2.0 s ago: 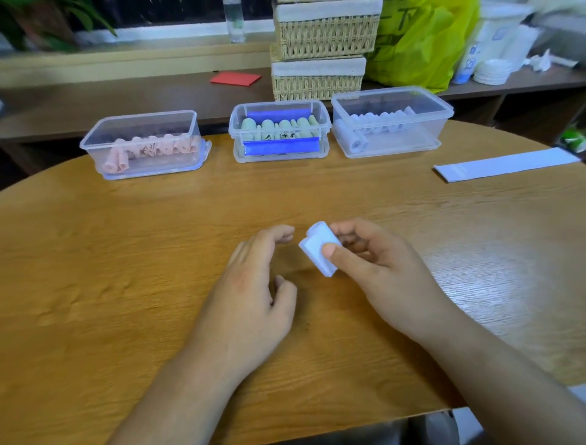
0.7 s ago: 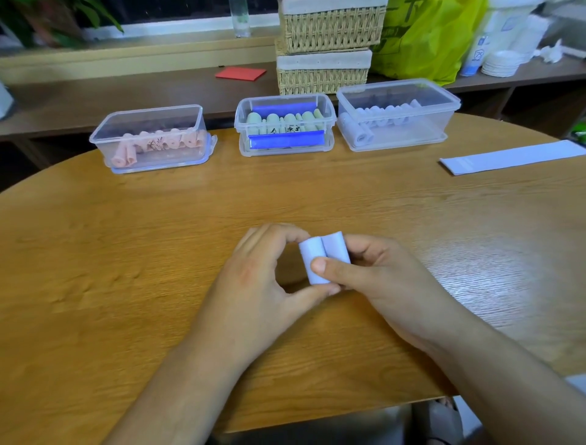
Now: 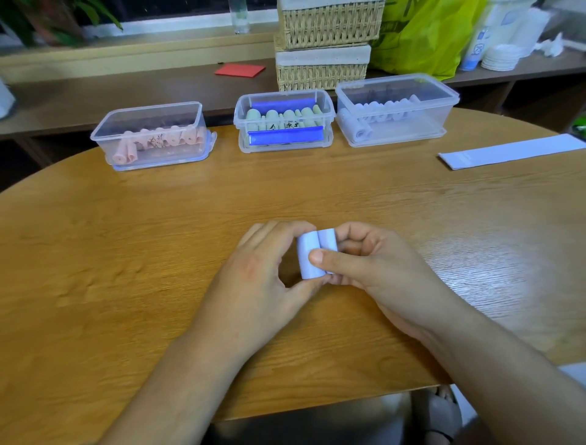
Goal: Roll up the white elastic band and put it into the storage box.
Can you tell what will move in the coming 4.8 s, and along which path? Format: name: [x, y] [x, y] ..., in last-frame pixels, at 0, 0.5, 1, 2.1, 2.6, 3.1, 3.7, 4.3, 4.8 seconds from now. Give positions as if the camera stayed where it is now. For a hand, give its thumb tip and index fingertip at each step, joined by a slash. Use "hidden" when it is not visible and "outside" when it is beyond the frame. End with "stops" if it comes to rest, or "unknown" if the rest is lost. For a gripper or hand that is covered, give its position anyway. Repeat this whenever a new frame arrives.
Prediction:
white elastic band: [316, 251] [385, 203] [419, 105] hidden hidden hidden hidden hidden hidden
white elastic band: [513, 151] [513, 151] [513, 151] [513, 151] [513, 151] [510, 152] [339, 188] [318, 212] [318, 213]
left hand: [323, 275]/[312, 235] [357, 231]/[347, 196] [357, 167]/[349, 151] [355, 165]/[344, 156] [355, 164]/[347, 151] [363, 174]/[356, 159] [278, 251]/[290, 215] [312, 281]/[319, 263] [323, 274]/[319, 274]
right hand: [315, 258]/[316, 252] [389, 207]/[389, 201] [420, 111]/[421, 114] [390, 124]/[395, 122] [403, 78]/[403, 85] [425, 171]/[430, 170] [322, 249]/[309, 238] [352, 250]/[336, 244] [362, 259]/[334, 239]

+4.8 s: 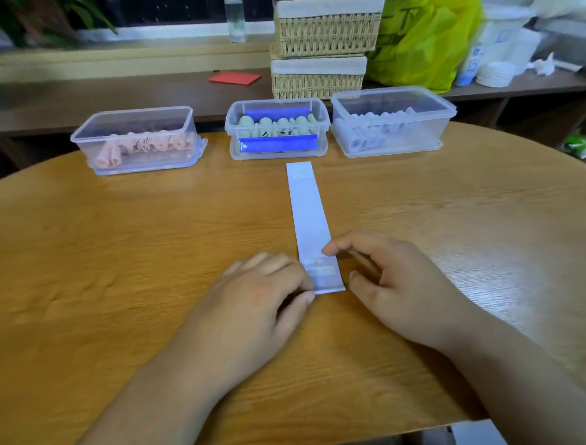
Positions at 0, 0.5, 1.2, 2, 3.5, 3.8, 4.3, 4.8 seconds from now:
left hand: [313, 293]/[309, 293] [311, 291]/[310, 292] [310, 297]/[313, 297] [310, 296]/[311, 289] [309, 291]/[312, 289] [311, 298]/[316, 279] [304, 298]/[314, 277] [294, 286]/[300, 248]
right hand: [356, 276]/[326, 254] [337, 290]/[327, 265] [341, 290]/[330, 293] [337, 296]/[327, 288] [331, 288]/[326, 291] [330, 285]/[323, 285] [330, 292]/[326, 289] [327, 273]/[318, 258]

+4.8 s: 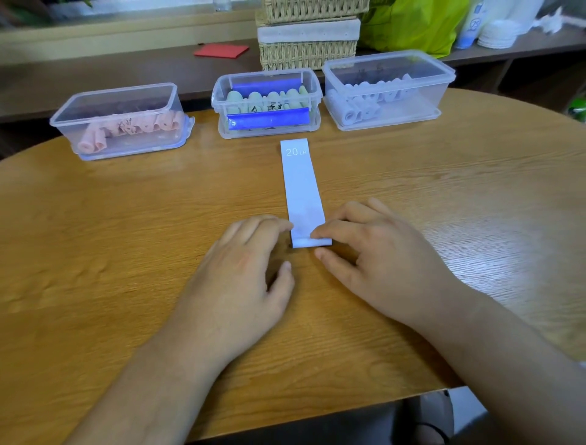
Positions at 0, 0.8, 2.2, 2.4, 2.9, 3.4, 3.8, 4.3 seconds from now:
white elastic band: [304, 196] [302, 208] [305, 203] [304, 201] [303, 196] [310, 205] [313, 213] [314, 207]
left hand: [288, 264]/[292, 225] [278, 266]/[300, 257] [289, 263]/[302, 234] [289, 262]/[302, 224] [294, 259]/[303, 213] [282, 254]/[292, 220] [286, 260]/[304, 250] [292, 261]/[307, 216]
right hand: [321, 250]/[312, 235] [329, 255]/[319, 242] [328, 251]/[329, 240] [327, 246]/[327, 238] [329, 244]/[321, 228] [330, 248]/[325, 237] [330, 250]/[324, 246] [335, 251]/[322, 239]

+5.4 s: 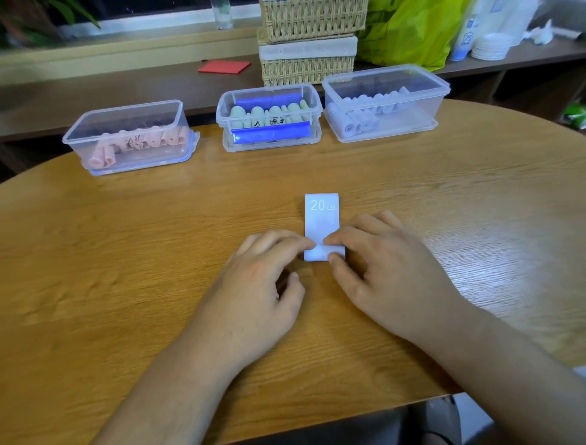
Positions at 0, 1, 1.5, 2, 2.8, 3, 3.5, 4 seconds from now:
white elastic band: [322, 228] [328, 237] [327, 231] [325, 245] [315, 248] [308, 249] [303, 244] [313, 250]
left hand: [295, 273]/[315, 242] [296, 274]/[317, 247] [300, 274]/[311, 229] [296, 273]/[315, 237] [312, 262]/[310, 222] [311, 251]/[310, 225] [314, 245]/[296, 217] [328, 274]/[304, 226]
right hand: [336, 254]/[331, 247] [336, 258]/[331, 252] [346, 258]/[335, 240] [336, 258]/[330, 244] [331, 238]/[321, 227] [325, 241]/[312, 231] [324, 250]/[308, 237] [329, 236]/[306, 245]

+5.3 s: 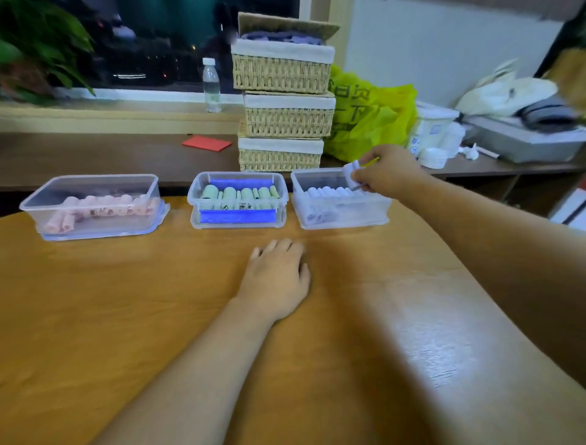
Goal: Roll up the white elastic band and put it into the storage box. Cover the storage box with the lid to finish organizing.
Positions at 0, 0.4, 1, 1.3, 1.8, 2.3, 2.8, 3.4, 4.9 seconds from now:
clear storage box of white bands: [341, 199] [341, 199] [341, 199] [341, 199] [337, 196] [359, 230] [309, 339] [285, 329] hidden
plain translucent lid: [344, 225] [344, 225] [344, 225] [344, 225] [344, 225] [344, 225] [344, 225] [334, 221] outside
left hand: [306, 262]/[303, 253] [302, 261]/[300, 255] [301, 259]/[303, 252] [301, 258]/[304, 250] [294, 261]/[296, 253] [284, 297]/[283, 272] [226, 339]/[219, 306] [213, 282]/[205, 250] outside

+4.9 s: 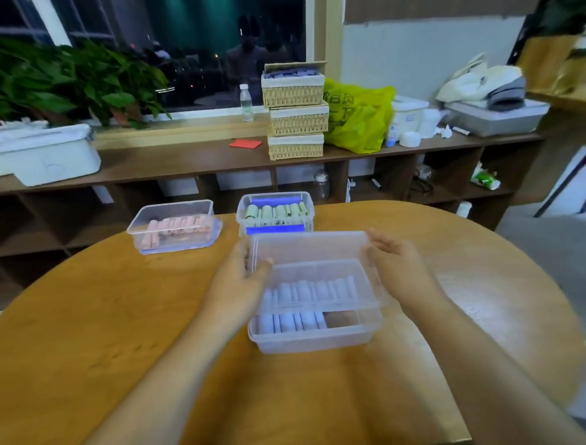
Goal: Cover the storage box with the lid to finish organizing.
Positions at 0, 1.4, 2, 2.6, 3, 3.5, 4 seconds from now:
clear storage box of white bands: [315, 310] [327, 290] [364, 224] [366, 208] stops
plain translucent lid: [314, 271] [327, 277] [365, 213] [365, 197] stops
blue-latched box of green bands: [276, 214] [276, 214] [276, 214] [276, 215] [271, 215] [258, 262] [258, 270]
clear lid with oval sticker: [271, 190] [271, 190] [271, 190] [271, 190] [271, 190] [271, 190] [280, 227]
left hand: [267, 258]/[270, 234] [277, 261]/[278, 243] [263, 217]/[266, 211] [242, 196]/[232, 193] [234, 202]/[223, 192] [213, 252]/[205, 241] [207, 262]/[209, 251]
right hand: [369, 246]/[363, 230] [368, 251]/[367, 234] [343, 210]/[351, 198] [317, 189]/[311, 186] [291, 192]/[298, 182] [293, 231]/[289, 224] [300, 230]/[304, 228]

